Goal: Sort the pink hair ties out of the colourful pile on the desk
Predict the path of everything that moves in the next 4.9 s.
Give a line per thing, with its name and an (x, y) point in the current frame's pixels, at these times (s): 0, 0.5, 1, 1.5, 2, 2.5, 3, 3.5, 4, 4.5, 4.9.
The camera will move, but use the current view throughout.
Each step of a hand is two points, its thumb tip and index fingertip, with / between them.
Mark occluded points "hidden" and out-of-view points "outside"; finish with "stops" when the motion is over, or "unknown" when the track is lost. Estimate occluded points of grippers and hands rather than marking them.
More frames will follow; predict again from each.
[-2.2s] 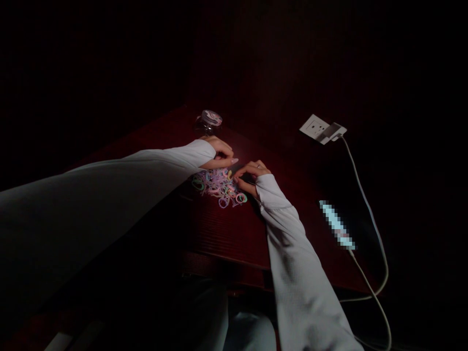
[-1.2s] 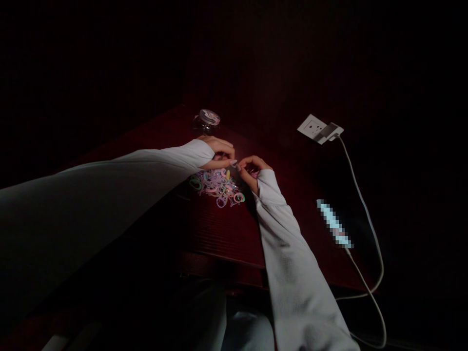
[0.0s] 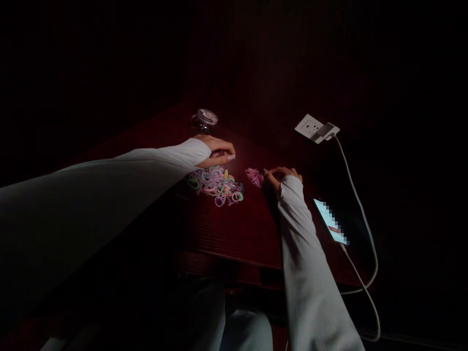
pink hair tie: hidden hidden hidden hidden (224, 179) (231, 175) (256, 169) (258, 175) hidden hidden hidden
left hand: (232, 157)/(232, 159) (229, 145)/(225, 152) (230, 147)/(222, 155) (230, 151)/(218, 160) (231, 151)/(217, 161) (232, 152)/(219, 163) (228, 143)/(218, 160) (230, 146)/(219, 161) (230, 144)/(219, 160) (230, 148)/(217, 160) (230, 149)/(218, 160)

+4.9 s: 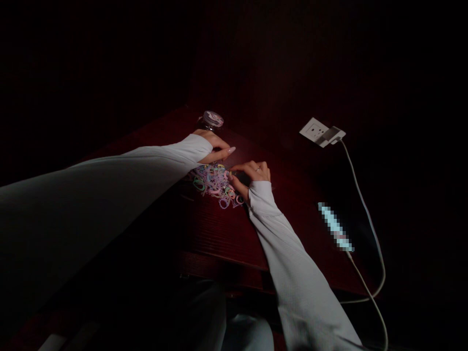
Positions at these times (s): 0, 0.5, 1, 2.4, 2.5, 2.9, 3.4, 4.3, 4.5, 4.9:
pink hair tie: hidden (229, 176) (238, 170) hidden hidden hidden hidden hidden hidden hidden
left hand: (234, 150)/(221, 162) (234, 152)/(221, 163) (235, 155)/(221, 163) (231, 171)/(220, 166) (229, 176)/(223, 168) (225, 179)/(229, 172) (226, 173)/(229, 169) (230, 165)/(221, 165) (232, 164)/(228, 163) (236, 173)/(241, 180)
right hand: (229, 174)/(226, 171) (228, 175)/(229, 175) (236, 174)/(236, 175) (222, 188)/(221, 175) (225, 186)/(223, 175) (232, 180)/(229, 172) (232, 174)/(235, 164) (235, 169)/(235, 164) (246, 163)/(240, 164) (243, 185)/(245, 183)

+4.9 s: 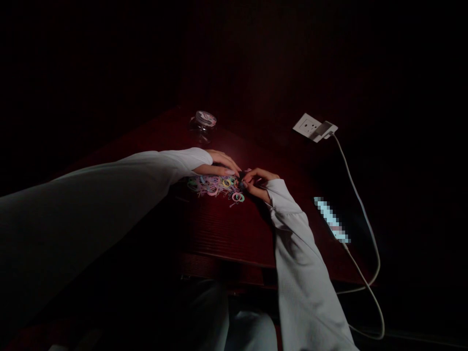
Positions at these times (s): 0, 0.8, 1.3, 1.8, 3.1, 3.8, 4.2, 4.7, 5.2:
pink hair tie: hidden hidden hidden hidden hidden hidden (231, 180) (233, 175) (237, 172)
left hand: (233, 173)/(237, 180) (229, 172)/(229, 175) (231, 149)/(223, 160) (228, 143)/(218, 159) (227, 133)/(209, 153) (229, 140)/(210, 159) (235, 160)/(219, 166) (235, 169)/(223, 173) (231, 173)/(223, 174)
right hand: (240, 185)/(242, 182) (234, 192)/(235, 189) (234, 180)/(234, 179) (234, 197)/(235, 176) (230, 181)/(227, 177) (225, 189)/(223, 188) (229, 182)/(228, 182) (230, 176)/(232, 178) (235, 170)/(237, 174)

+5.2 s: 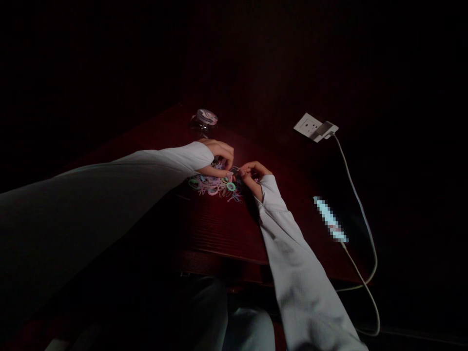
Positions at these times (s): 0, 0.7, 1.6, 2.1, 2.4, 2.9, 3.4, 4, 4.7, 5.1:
pink hair tie: (237, 171) (235, 170) (237, 169) (238, 167) (238, 166) (237, 164) (239, 159) (244, 151) (240, 165) (275, 162)
left hand: (231, 172)/(223, 172) (235, 167)/(231, 171) (234, 166)/(228, 170) (234, 165)/(225, 169) (234, 162)/(223, 167) (231, 157)/(219, 163) (226, 148)/(215, 155) (224, 137)/(215, 146) (233, 157)/(222, 165) (227, 147)/(211, 157)
right hand: (235, 169)/(237, 172) (231, 172)/(231, 175) (235, 170)/(234, 178) (234, 167)/(236, 179) (238, 167)/(239, 179) (241, 165)/(242, 177) (250, 162)/(247, 176) (264, 155)/(259, 171) (244, 164)/(238, 170) (276, 157)/(270, 161)

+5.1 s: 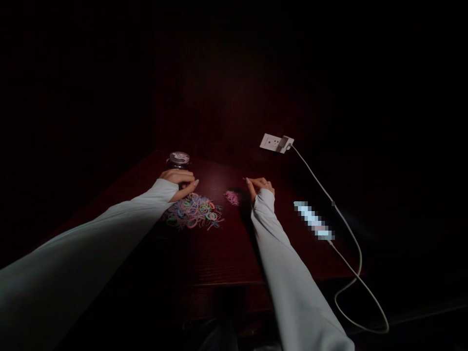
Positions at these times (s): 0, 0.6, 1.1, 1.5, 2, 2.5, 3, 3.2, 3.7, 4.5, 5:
pile of colourful hair ties: (194, 212) (194, 212) (194, 212) (177, 209) (184, 209) (192, 209) (196, 211) (194, 210) (193, 210) (187, 211) (187, 213)
pink hair tie: (245, 180) (239, 191) hidden hidden hidden hidden hidden hidden hidden hidden hidden
left hand: (196, 180)/(184, 192) (198, 181)/(185, 193) (167, 149)/(171, 170) (162, 152)/(164, 172) (173, 169)/(174, 179) (172, 231)/(173, 192) (190, 197)/(197, 186) (190, 190)/(196, 191) (186, 180)/(188, 188) (187, 181)/(188, 187) (189, 183)/(187, 190)
right hand: (244, 177)/(242, 181) (237, 185)/(237, 190) (207, 187)/(206, 181) (169, 218)/(171, 197) (190, 196)/(189, 194) (206, 199)/(207, 199) (200, 201)/(200, 199) (200, 202)/(199, 199) (203, 202)/(197, 194) (189, 207)/(186, 204) (196, 208)/(192, 208)

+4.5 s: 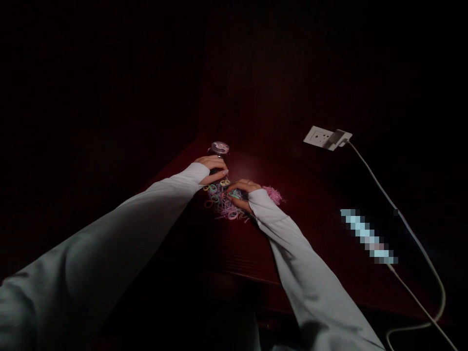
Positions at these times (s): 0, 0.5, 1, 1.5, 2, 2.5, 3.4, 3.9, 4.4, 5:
pink hair tie: hidden hidden hidden hidden (223, 195) (226, 189) (235, 179) (237, 178) (238, 177) (241, 171)
left hand: (227, 171)/(226, 177) (228, 174)/(224, 180) (227, 174)/(222, 180) (227, 175)/(221, 180) (227, 175)/(218, 180) (227, 176)/(218, 181) (236, 175)/(226, 181) (236, 176)/(229, 182) (237, 176)/(228, 181) (228, 166)/(219, 172)
right hand: (226, 196)/(223, 193) (232, 198)/(228, 198) (224, 196)/(223, 191) (225, 190)/(226, 189) (220, 197)/(221, 196) (224, 188)/(223, 190) (233, 177)/(232, 180) (236, 176)/(234, 180) (237, 174)/(237, 181) (252, 171)/(251, 178)

